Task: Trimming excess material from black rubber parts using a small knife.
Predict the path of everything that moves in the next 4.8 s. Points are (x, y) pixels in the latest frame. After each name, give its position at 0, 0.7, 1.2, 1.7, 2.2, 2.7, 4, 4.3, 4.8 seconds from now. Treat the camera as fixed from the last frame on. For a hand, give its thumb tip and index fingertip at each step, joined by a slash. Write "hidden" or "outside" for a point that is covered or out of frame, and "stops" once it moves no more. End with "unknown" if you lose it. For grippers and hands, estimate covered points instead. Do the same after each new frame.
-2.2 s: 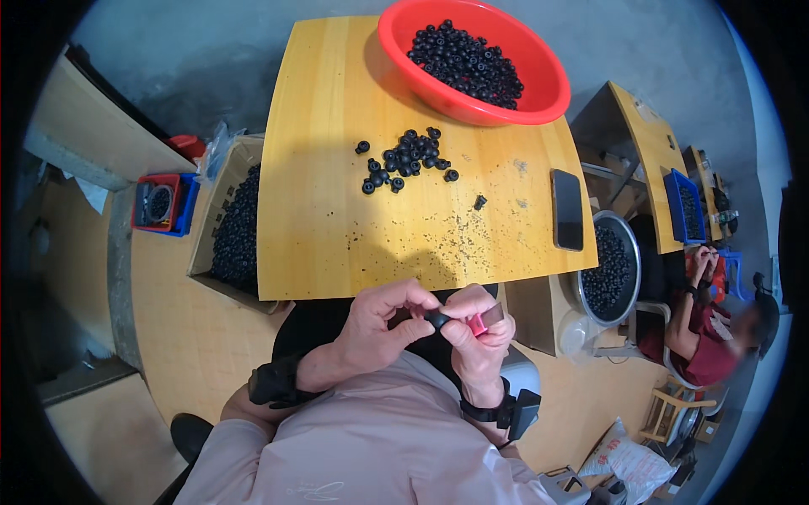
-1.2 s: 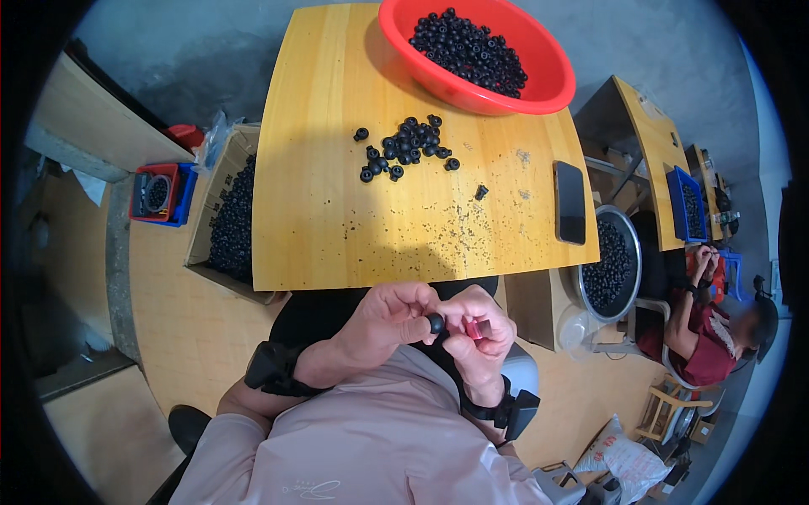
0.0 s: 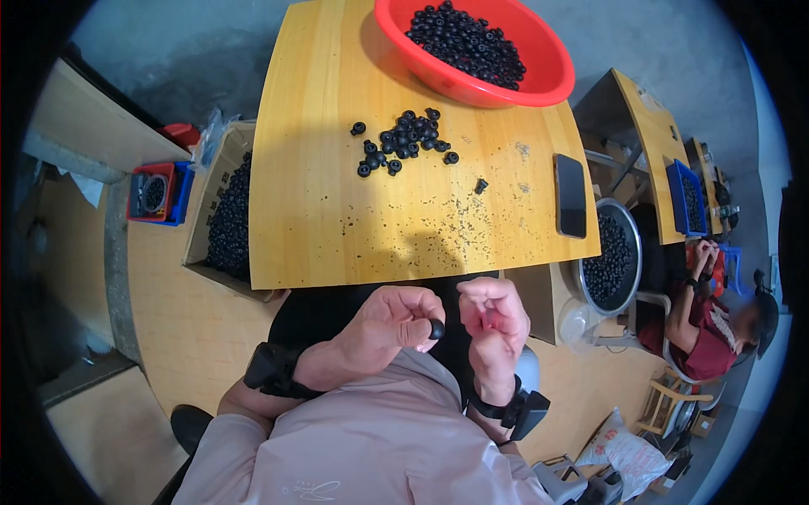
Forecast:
small knife with pink handle: (488, 323) (449, 342) (476, 304) (437, 269) (460, 172) (448, 287) (469, 311) (480, 309) (448, 325)
black rubber part: (435, 330) (439, 330) (426, 336) (346, 301) hidden hidden hidden hidden hidden
black rubber part: (451, 158) (451, 158) (451, 158) (451, 158) (445, 149) (407, 285) (437, 311) stops
left hand: (427, 329)/(437, 328) (431, 331)/(437, 329) (428, 341)/(426, 337) (345, 301)/(350, 296) (240, 225)/(224, 199) (399, 287)/(407, 280) (427, 310)/(439, 310) (427, 308)/(436, 311) (430, 320)/(435, 307)
right hand: (472, 311)/(467, 294) (445, 342)/(444, 320) (465, 314)/(461, 285) (402, 261)/(413, 272) (452, 176)/(464, 164) (403, 307)/(415, 276) (433, 316)/(436, 307) (473, 317)/(469, 278) (445, 329)/(447, 300)

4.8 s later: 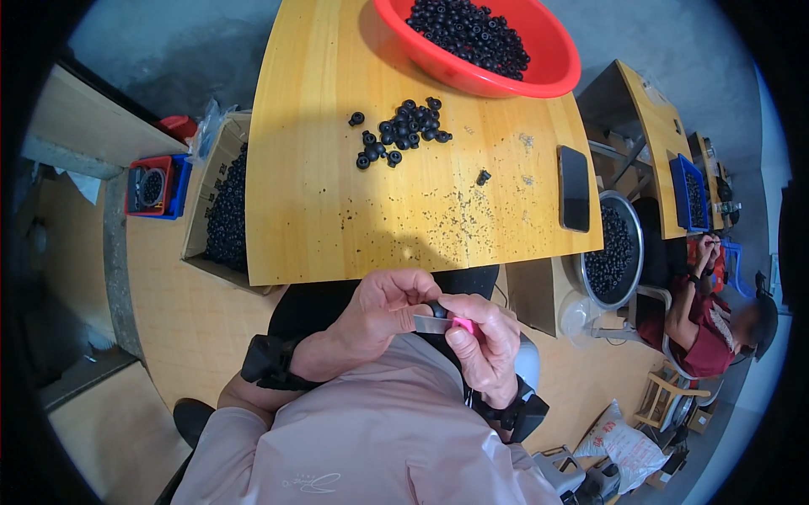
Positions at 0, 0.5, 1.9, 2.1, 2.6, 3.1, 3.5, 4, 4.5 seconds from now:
small knife with pink handle: (449, 324) (454, 322) (401, 276) (407, 270) (419, 284) (440, 196) (406, 167) (423, 294) (453, 310)
black rubber part: (436, 309) (439, 308) (366, 281) (369, 281) (376, 296) (233, 221) hidden hidden hidden
black rubber part: (394, 158) (394, 158) (394, 158) (394, 158) (394, 158) (394, 158) (398, 208) (404, 285) (422, 301)
left hand: (431, 319)/(436, 305) (433, 319)/(440, 306) (362, 285)/(379, 281) (370, 282)/(385, 276) (377, 296)/(390, 291) (230, 225)/(237, 214) (231, 223)/(217, 197) (387, 288)/(395, 275) (412, 304)/(427, 297)
right hand: (446, 328)/(448, 298) (451, 325)/(450, 298) (367, 285)/(365, 275) (374, 285)/(369, 273) (393, 298)/(383, 284) (417, 199)/(420, 183) (398, 174)/(406, 158) (382, 308)/(395, 275) (408, 316)/(420, 290)

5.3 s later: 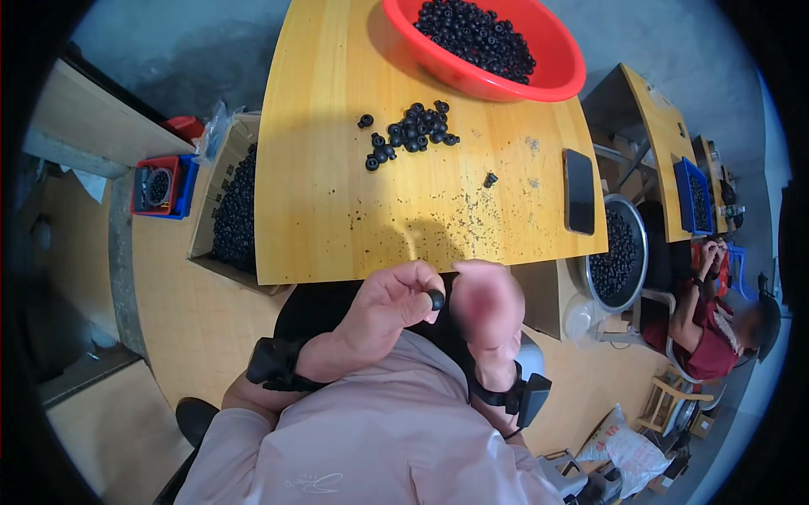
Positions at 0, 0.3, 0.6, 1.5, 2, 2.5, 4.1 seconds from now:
small knife with pink handle: (482, 304) (455, 321) (453, 324) (467, 322) (445, 241) (374, 174) (473, 307)
black rubber part: (435, 299) (440, 307) (441, 310) (433, 323) (253, 244) hidden hidden
black rubber part: (372, 163) (372, 163) (372, 163) (372, 163) (372, 163) hidden (437, 293)
left hand: (430, 301)/(438, 295) (433, 314)/(441, 300) (432, 318)/(437, 306) (430, 323)/(435, 320) (251, 248)/(266, 240) (244, 223)/(239, 201) (438, 297)/(444, 288)
right hand: (458, 310)/(459, 278) (450, 327)/(454, 300) (449, 328)/(453, 302) (425, 331)/(432, 312) (416, 240)/(423, 251) (378, 179)/(375, 161) (432, 304)/(442, 285)

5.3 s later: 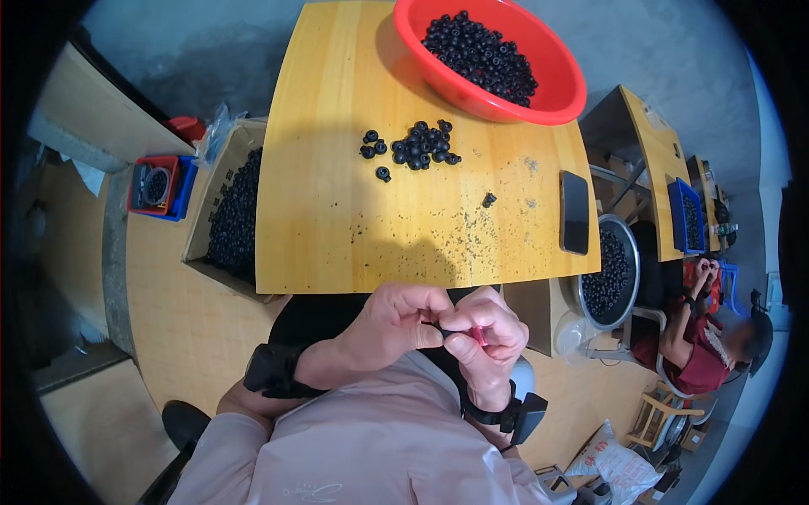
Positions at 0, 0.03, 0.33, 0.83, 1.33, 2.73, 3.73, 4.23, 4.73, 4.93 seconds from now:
small knife with pink handle: (478, 336) (478, 335) (493, 328) (500, 320) (469, 341) (426, 304) (428, 285) (455, 307) (467, 313) (471, 309)
black rubber part: (442, 332) (443, 332) (452, 332) (451, 333) (448, 326) (393, 329) hidden hidden hidden hidden
black rubber part: (383, 173) (383, 173) (383, 173) (383, 173) (383, 173) (383, 173) (401, 283) (426, 304) stops
left hand: (446, 338)/(449, 328) (447, 339)/(451, 327) (443, 329)/(457, 327) (451, 335)/(450, 331) (447, 333)/(447, 324) (392, 332)/(395, 325) (387, 275)/(400, 259) (418, 310)/(423, 297) (425, 324)/(422, 303) (424, 317)/(422, 294)
right hand: (441, 341)/(451, 318) (443, 340)/(452, 318) (459, 334)/(454, 319) (458, 331)/(453, 321) (468, 345)/(467, 320) (392, 306)/(406, 316) (385, 301)/(406, 274) (415, 317)/(432, 298) (435, 317)/(444, 306) (437, 305)/(442, 305)

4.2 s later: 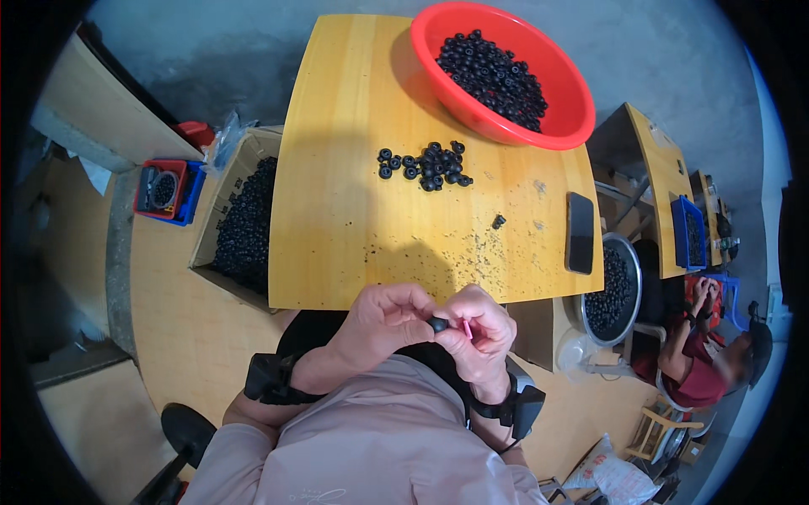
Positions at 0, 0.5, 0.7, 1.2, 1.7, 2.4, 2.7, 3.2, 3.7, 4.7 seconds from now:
small knife with pink handle: (466, 328) (478, 334) (481, 330) (485, 334) (460, 350) (459, 355) (468, 294) (462, 346) (471, 219) (447, 153)
black rubber part: (439, 324) (440, 330) (438, 327) (438, 328) (444, 335) (444, 339) (440, 374) (436, 348) (293, 269) hidden
left hand: (431, 331)/(435, 317) (436, 343)/(433, 323) (436, 337)/(435, 315) (437, 335)/(435, 321) (440, 344)/(446, 327) (439, 346)/(444, 335) (443, 377)/(445, 366) (437, 346)/(432, 341) (290, 272)/(297, 264) (421, 183)/(415, 141)
right hand: (427, 337)/(445, 319) (447, 337)/(456, 327) (449, 325)/(454, 325) (476, 339)/(475, 312) (455, 354)/(459, 329) (455, 358)/(458, 332) (476, 303)/(475, 292) (429, 353)/(440, 338) (452, 212)/(451, 213) (444, 154)/(443, 136)

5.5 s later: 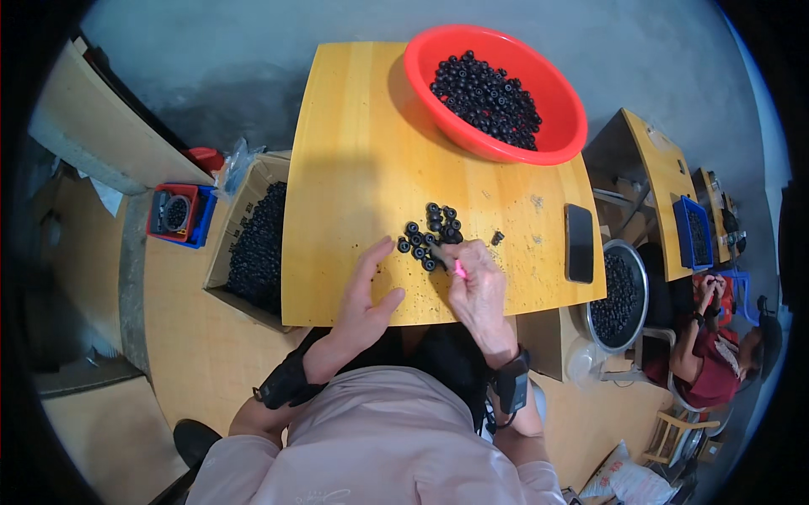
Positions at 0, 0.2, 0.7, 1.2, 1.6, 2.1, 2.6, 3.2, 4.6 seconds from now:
small knife with pink handle: (453, 264) (431, 274) (450, 294) (445, 357) (465, 364) (474, 362) (479, 355) stops
black rubber part: hidden hidden (431, 285) (422, 352) (444, 362) (446, 363) (440, 352) stops
left hand: (400, 292)/(391, 246) (394, 312)/(391, 277) (409, 324)/(415, 308) (412, 337)/(431, 337) (442, 362)/(444, 352) (439, 363)/(449, 358) (437, 356)/(447, 349) (440, 356)/(443, 349) (447, 359)/(445, 354)
right hand: (455, 265)/(450, 249) (438, 275)/(436, 259) (432, 294)/(434, 283) (416, 367)/(428, 340) (435, 370)/(443, 352) (444, 373)/(448, 352) (474, 361)/(472, 350) (477, 376)/(473, 343) (454, 359)/(461, 364)

